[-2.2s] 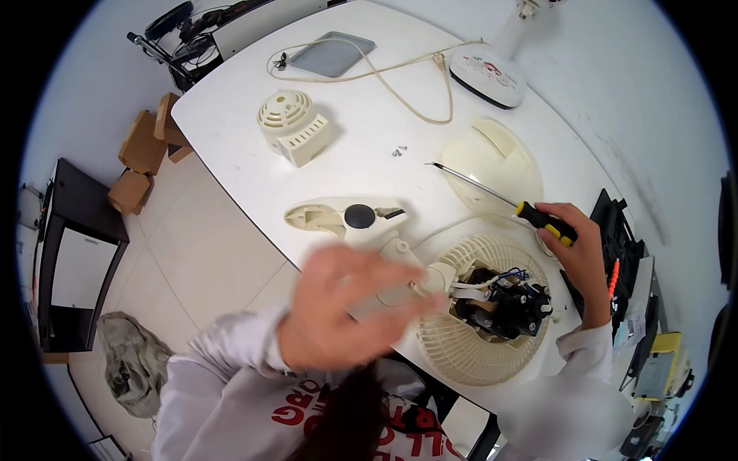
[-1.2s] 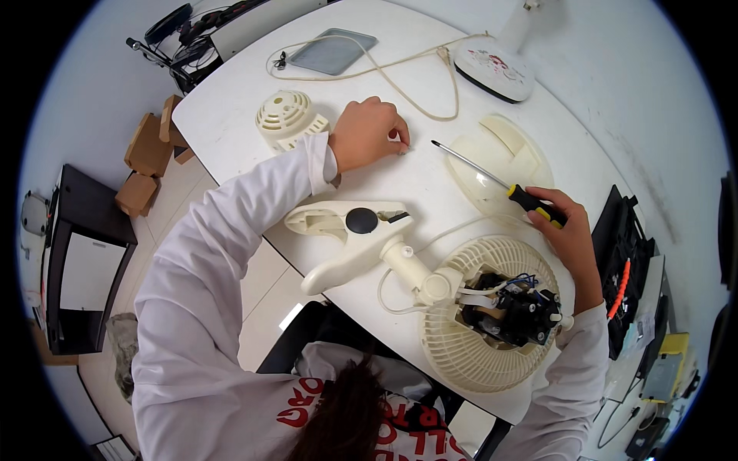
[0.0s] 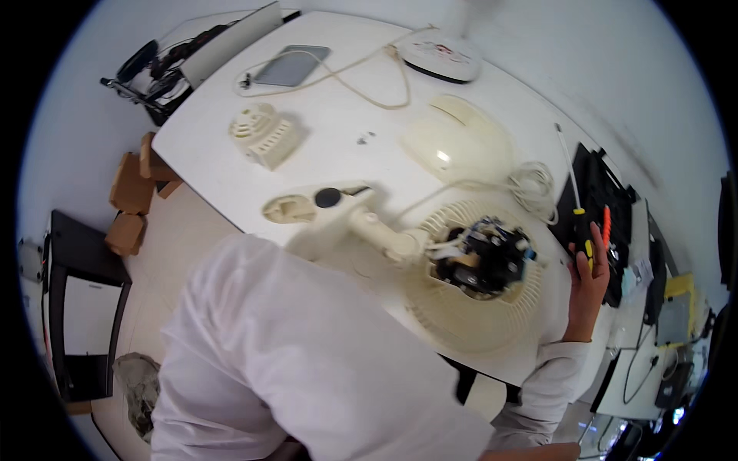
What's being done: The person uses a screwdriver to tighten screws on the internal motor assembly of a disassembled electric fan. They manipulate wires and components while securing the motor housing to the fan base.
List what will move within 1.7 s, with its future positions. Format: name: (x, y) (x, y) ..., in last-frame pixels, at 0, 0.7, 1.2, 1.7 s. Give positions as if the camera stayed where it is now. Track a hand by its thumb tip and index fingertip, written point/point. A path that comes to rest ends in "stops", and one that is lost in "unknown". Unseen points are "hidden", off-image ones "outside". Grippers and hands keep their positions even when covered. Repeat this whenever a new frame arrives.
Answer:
black and yellow screwdriver: (578, 205) (647, 276) (664, 289) (657, 238)
left hand: (521, 447)/(536, 440) outside outside (473, 314)/(492, 294)
right hand: (579, 252)/(594, 226) (693, 324)/(697, 291) unknown

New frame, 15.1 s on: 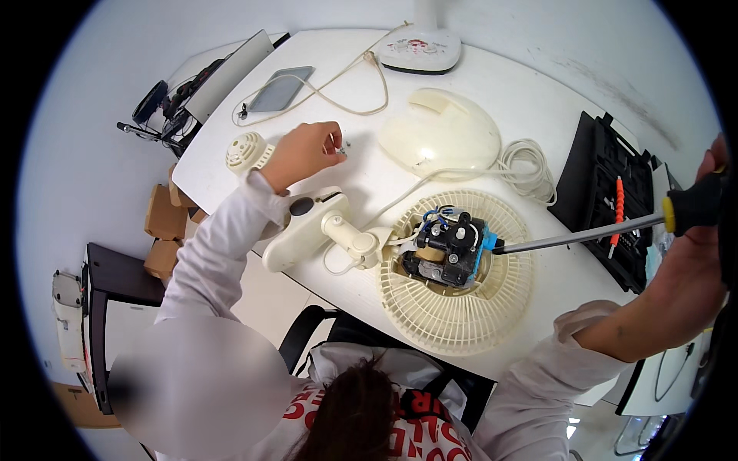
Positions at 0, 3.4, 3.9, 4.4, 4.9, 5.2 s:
black and yellow screwdriver: (648, 220) (636, 213) (621, 201) (603, 189) (594, 172) (604, 197)
cream clip fan with exposed motor: (436, 256) (470, 259) (471, 257) stops
left hand: (340, 160)/(332, 149) (461, 277)/(455, 264) (460, 276)/(454, 262) stops

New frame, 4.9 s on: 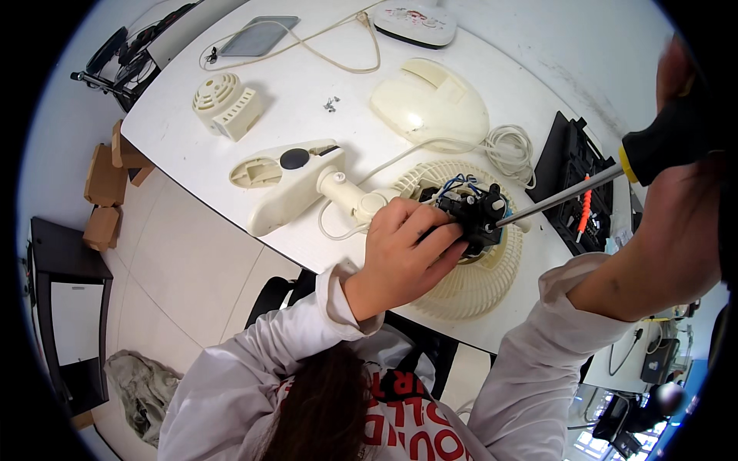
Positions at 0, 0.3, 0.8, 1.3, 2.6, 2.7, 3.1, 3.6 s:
black and yellow screwdriver: (617, 172) (625, 192) (625, 181) (626, 188) (629, 167) (630, 165) (629, 161) (635, 171)

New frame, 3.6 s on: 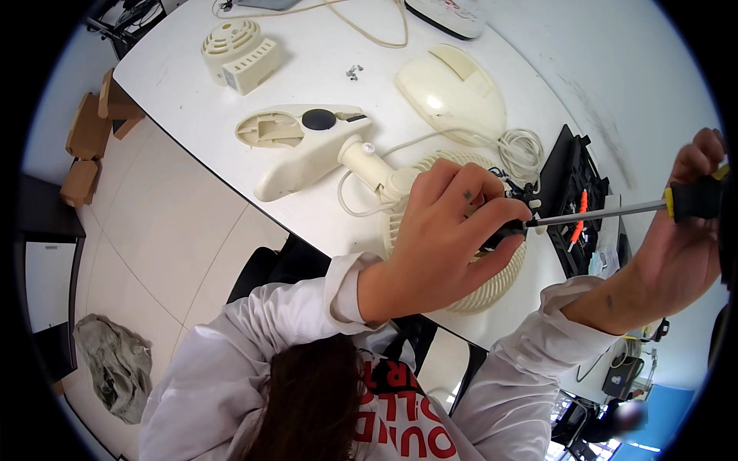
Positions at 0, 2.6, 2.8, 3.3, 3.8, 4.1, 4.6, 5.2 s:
cream clip fan with exposed motor: (459, 217) (475, 222) stops
left hand: (501, 237)/(521, 215) (484, 225)/(506, 209) (482, 225)/(503, 210) (494, 226)/(511, 213) (495, 223)/(512, 209) (496, 225)/(515, 210) stops

